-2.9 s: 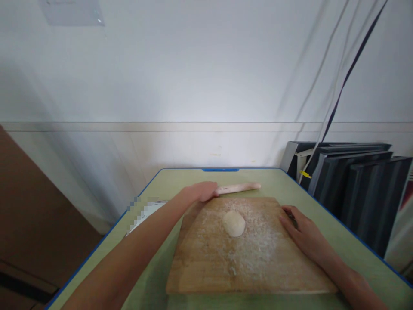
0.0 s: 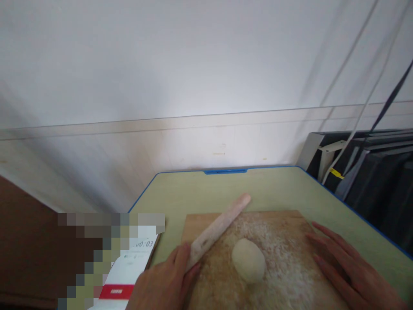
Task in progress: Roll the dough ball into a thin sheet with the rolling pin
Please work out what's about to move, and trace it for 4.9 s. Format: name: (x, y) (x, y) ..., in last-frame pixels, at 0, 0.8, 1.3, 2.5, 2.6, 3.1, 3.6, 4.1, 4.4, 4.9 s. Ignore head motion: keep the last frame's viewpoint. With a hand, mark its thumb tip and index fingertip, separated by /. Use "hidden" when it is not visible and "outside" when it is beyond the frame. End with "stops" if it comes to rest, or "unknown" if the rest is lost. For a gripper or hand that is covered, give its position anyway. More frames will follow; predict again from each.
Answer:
wooden rolling pin: (213, 232) (237, 243) (241, 246) (253, 292) (252, 280) (244, 255) (243, 250) (242, 259) (251, 252) (278, 250)
piece of pale dough: (248, 260) (248, 260) (253, 264) (255, 272) (257, 279) (255, 270) (253, 265) (253, 270) stops
wooden cutting board: (258, 276) (258, 276) (258, 276) (258, 276) (258, 276) (258, 276) (258, 276) (258, 276) (258, 276) (260, 287)
left hand: (188, 262)/(190, 265) (212, 271)/(206, 268) (217, 266)/(207, 264) (222, 294)/(210, 280) (225, 277)/(210, 272) (218, 239)/(211, 255) (216, 227)/(210, 245) (215, 241)/(209, 261) (206, 206)/(211, 211) (214, 265)/(217, 221)
right hand: (319, 260)/(307, 236) (255, 213)/(265, 223) (268, 224)/(273, 235) outside/(302, 309) (298, 302)/(295, 293) (278, 250)/(287, 265) (275, 240)/(285, 258) (278, 263)/(288, 274) (276, 280)/(284, 278) (307, 299)/(307, 301)

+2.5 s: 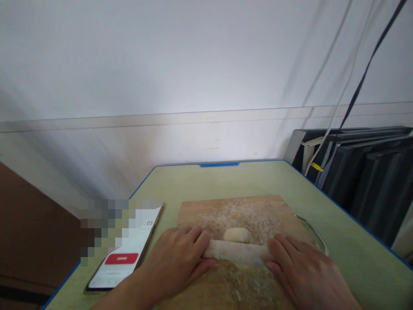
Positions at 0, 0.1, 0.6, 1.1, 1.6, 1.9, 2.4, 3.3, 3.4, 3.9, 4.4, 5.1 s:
wooden rolling pin: (235, 253) (235, 245) (230, 228) (230, 224) (229, 231) (236, 226) (258, 224) (264, 197) (264, 190) (245, 180) (246, 179) (239, 218)
piece of pale dough: (238, 239) (239, 244) (238, 239) (237, 236) (237, 239) (236, 238) (236, 238) (238, 220) (241, 219) (238, 226) (236, 220) (236, 222)
wooden cutting board: (247, 257) (247, 257) (247, 257) (247, 257) (247, 257) (247, 257) (242, 251) (240, 237) (240, 237) (242, 246) (240, 238) (240, 238)
left hand: (211, 258)/(202, 249) (213, 244)/(202, 243) (208, 215)/(202, 230) (208, 207)/(202, 224) (206, 218)/(201, 235) (199, 188)/(203, 196) (205, 238)/(209, 205) (207, 234)/(199, 210) (209, 248)/(201, 221) (241, 274)/(227, 230) (233, 240)/(250, 210) (213, 203)/(210, 208)
right hand: (269, 261)/(271, 262) (267, 252)/(269, 252) (257, 221)/(264, 234) (255, 215)/(263, 230) (256, 231)/(264, 240) (256, 247)/(263, 246) (276, 255)/(279, 260) (277, 219)/(287, 233) (274, 207)/(282, 219) (254, 195)/(262, 203) (257, 197)/(262, 204) (254, 224)/(263, 221)

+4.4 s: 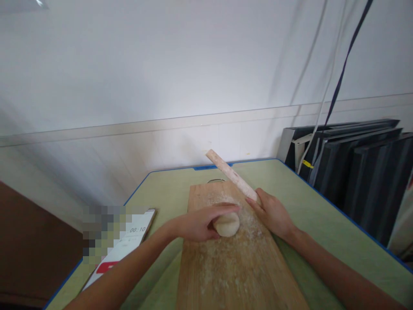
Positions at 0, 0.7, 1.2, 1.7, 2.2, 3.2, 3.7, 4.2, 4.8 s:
wooden rolling pin: (237, 181) (229, 220) (224, 206) (226, 213) (230, 226) (227, 212) (223, 210) (233, 182) (222, 204)
left hand: (224, 243)/(240, 212) (203, 207)/(201, 212) (207, 194)/(207, 194) (210, 201)/(211, 191) (209, 216)/(213, 203) (209, 202)/(211, 199) (215, 222)/(220, 214) (225, 226)/(228, 222) (184, 211)/(196, 203)
right hand: (248, 197)/(254, 204) (245, 225)/(254, 222) (235, 200)/(240, 197) (237, 210)/(240, 194) (240, 227)/(244, 201) (237, 211)/(239, 196) (238, 217)/(242, 215) (249, 194)/(251, 199) (239, 212)/(245, 211)

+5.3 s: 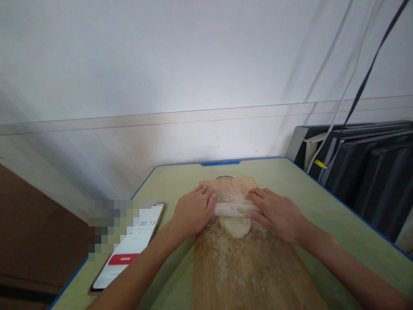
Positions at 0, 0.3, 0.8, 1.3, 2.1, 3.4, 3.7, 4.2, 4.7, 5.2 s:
wooden rolling pin: (232, 210) (234, 219) (230, 205) (232, 204) (229, 198) (233, 209) (239, 231) (238, 221) (234, 213) (236, 218)
piece of pale dough: (235, 223) (236, 225) (234, 220) (235, 217) (234, 211) (236, 221) (237, 224) (237, 220) stops
left hand: (213, 195)/(213, 193) (211, 207)/(214, 201) (212, 192)/(213, 191) (216, 189)/(214, 192) (218, 193)/(214, 185) (217, 195)/(215, 193) (216, 228)/(213, 208) (216, 211)/(214, 201) (217, 196)/(215, 199) (217, 202)/(215, 206)
right hand: (244, 212)/(248, 205) (249, 235)/(250, 206) (241, 202)/(244, 190) (241, 197)/(241, 193) (239, 193)/(240, 183) (247, 202)/(250, 199) (259, 243)/(261, 221) (254, 224)/(257, 209) (249, 199)/(250, 200) (252, 208)/(252, 207)

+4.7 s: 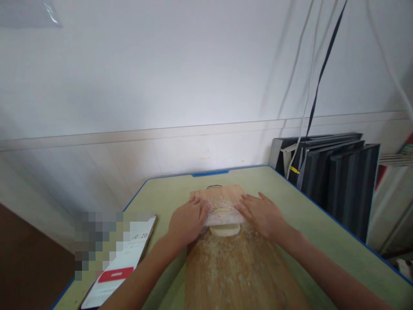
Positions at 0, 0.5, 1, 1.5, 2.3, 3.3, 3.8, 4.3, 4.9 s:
wooden rolling pin: (224, 219) (226, 223) (228, 238) (227, 232) (222, 208) stops
left hand: (208, 203)/(206, 207) (208, 209)/(207, 214) (208, 232)/(208, 220) (205, 242)/(208, 225) (209, 195)/(210, 192) (211, 201)/(210, 196) (213, 196)/(210, 195) (211, 201)/(208, 193) (217, 191)/(211, 194)
right hand: (236, 204)/(238, 206) (240, 213)/(240, 212) (247, 236)/(244, 219) (245, 233)/(248, 228) (230, 197)/(231, 196) (233, 200)/(236, 195) (231, 194)/(232, 188) unknown

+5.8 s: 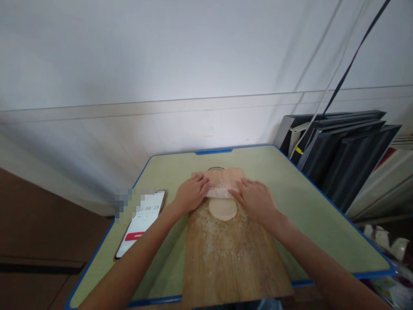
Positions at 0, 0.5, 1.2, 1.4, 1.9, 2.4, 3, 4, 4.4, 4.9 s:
wooden rolling pin: (221, 193) (222, 204) (223, 203) (221, 204) (220, 198) (220, 202) (224, 203) (224, 204) (226, 204) (225, 216)
left hand: (209, 182)/(209, 182) (211, 205)/(204, 191) (211, 208)/(205, 193) (208, 207)/(204, 193) (207, 191)/(207, 183) (204, 196)/(204, 187) (208, 198)/(207, 188) (216, 195)/(210, 184) (215, 195)/(210, 185) (215, 233)/(212, 197)
right hand: (231, 189)/(237, 189) (233, 201)/(235, 188) (236, 202)/(236, 190) (237, 200)/(234, 191) (234, 186)/(234, 187) (235, 190)/(232, 187) (237, 201)/(237, 191) (235, 207)/(233, 188) (236, 206)/(234, 190) (241, 228)/(237, 200)

